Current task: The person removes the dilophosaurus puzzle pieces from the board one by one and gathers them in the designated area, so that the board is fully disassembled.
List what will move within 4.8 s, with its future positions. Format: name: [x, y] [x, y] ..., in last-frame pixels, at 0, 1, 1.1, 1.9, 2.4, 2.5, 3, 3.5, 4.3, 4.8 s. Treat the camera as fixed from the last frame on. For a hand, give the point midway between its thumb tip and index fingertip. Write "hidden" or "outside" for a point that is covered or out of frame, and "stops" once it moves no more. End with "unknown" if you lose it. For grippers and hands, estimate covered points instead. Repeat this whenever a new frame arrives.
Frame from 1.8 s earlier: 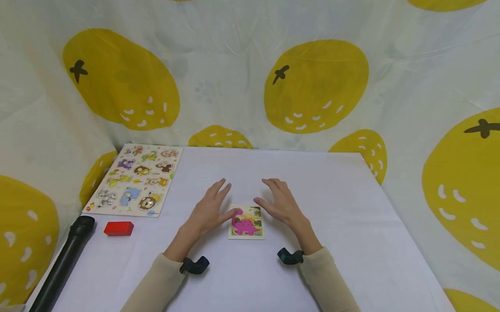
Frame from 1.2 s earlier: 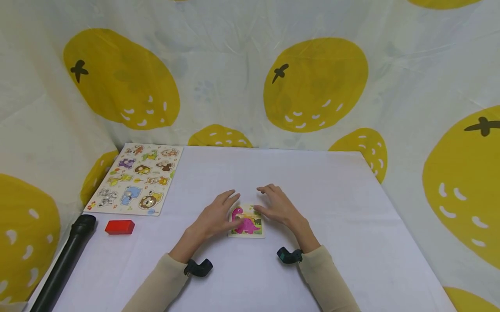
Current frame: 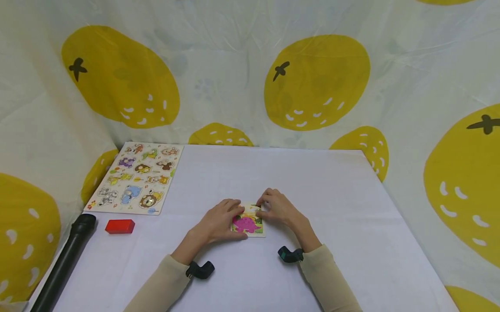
pale corner puzzle piece with dark green leaves: [257, 209] [256, 208] [256, 208] [256, 208] [256, 208] [256, 208] [256, 207] [256, 207] [256, 206] [267, 193]
left hand: [251, 223] [254, 224] [254, 224] [254, 224] [254, 224] [254, 224] [256, 226] [259, 230] stops
right hand: [261, 212] [262, 208] [262, 208] [262, 207] [263, 206] [262, 207] [261, 206] [261, 207] [263, 205] [273, 190]

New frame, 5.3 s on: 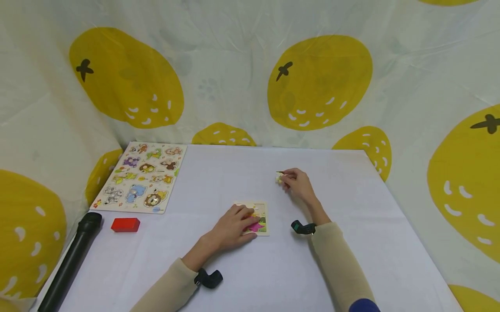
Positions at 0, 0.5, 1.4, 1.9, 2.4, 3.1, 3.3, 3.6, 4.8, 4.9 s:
pale corner puzzle piece with dark green leaves: [280, 178] [288, 171] stops
right hand: [288, 176] [297, 170] [300, 169] [301, 168] [297, 170] [281, 179] [276, 183] [268, 191] [262, 211] [262, 211]

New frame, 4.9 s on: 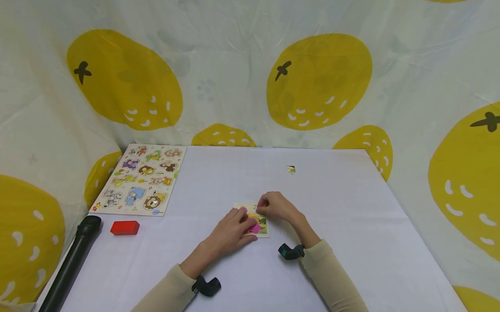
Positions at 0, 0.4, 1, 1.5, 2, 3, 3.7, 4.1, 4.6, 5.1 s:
pale edge puzzle piece with a pink tip: [252, 209] [252, 209] [252, 208] [252, 207] [252, 207] [250, 203] [260, 188] [267, 177] [273, 170] [274, 170]
right hand: [263, 212] [263, 211] [263, 210] [263, 209] [259, 207] [259, 201] [270, 185] [276, 174] [282, 167] [286, 168]

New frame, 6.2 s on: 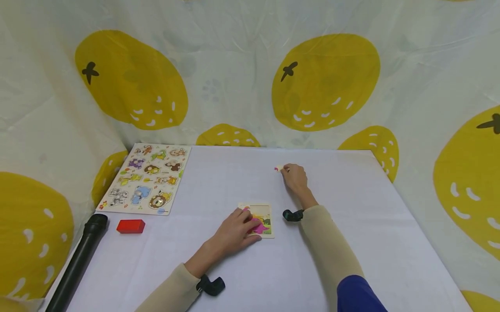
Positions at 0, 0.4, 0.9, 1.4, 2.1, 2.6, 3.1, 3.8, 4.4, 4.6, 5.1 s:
right hand: [288, 169] [289, 169] [289, 175] [277, 183] [261, 199] [256, 209] [254, 214] [253, 214] [254, 214] [253, 213] [254, 207]

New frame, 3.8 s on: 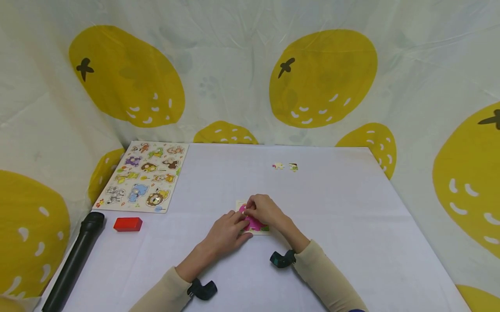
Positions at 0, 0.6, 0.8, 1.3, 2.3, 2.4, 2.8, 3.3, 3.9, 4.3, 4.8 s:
corner puzzle piece with pink dinosaur head: [243, 207] [243, 207] [243, 207] [244, 204] [259, 174] [260, 172] [262, 168] stops
right hand: [251, 212] [251, 211] [251, 211] [251, 205] [267, 173] [268, 172] stops

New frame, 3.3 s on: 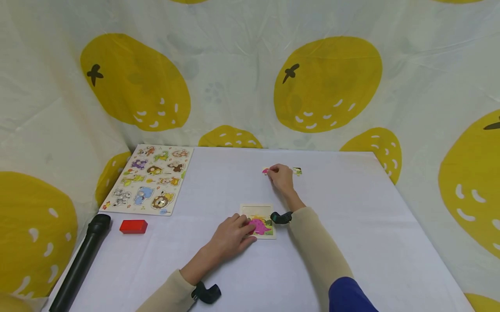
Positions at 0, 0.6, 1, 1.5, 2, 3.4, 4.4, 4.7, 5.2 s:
yellow and green edge puzzle piece: [267, 222] [267, 222] [267, 222] [267, 222] [267, 222] [267, 222] [267, 221] [267, 220] [267, 211]
right hand: [274, 171] [271, 170] [272, 170] [273, 172] [275, 181] [272, 221] [273, 218] [273, 216] [277, 209]

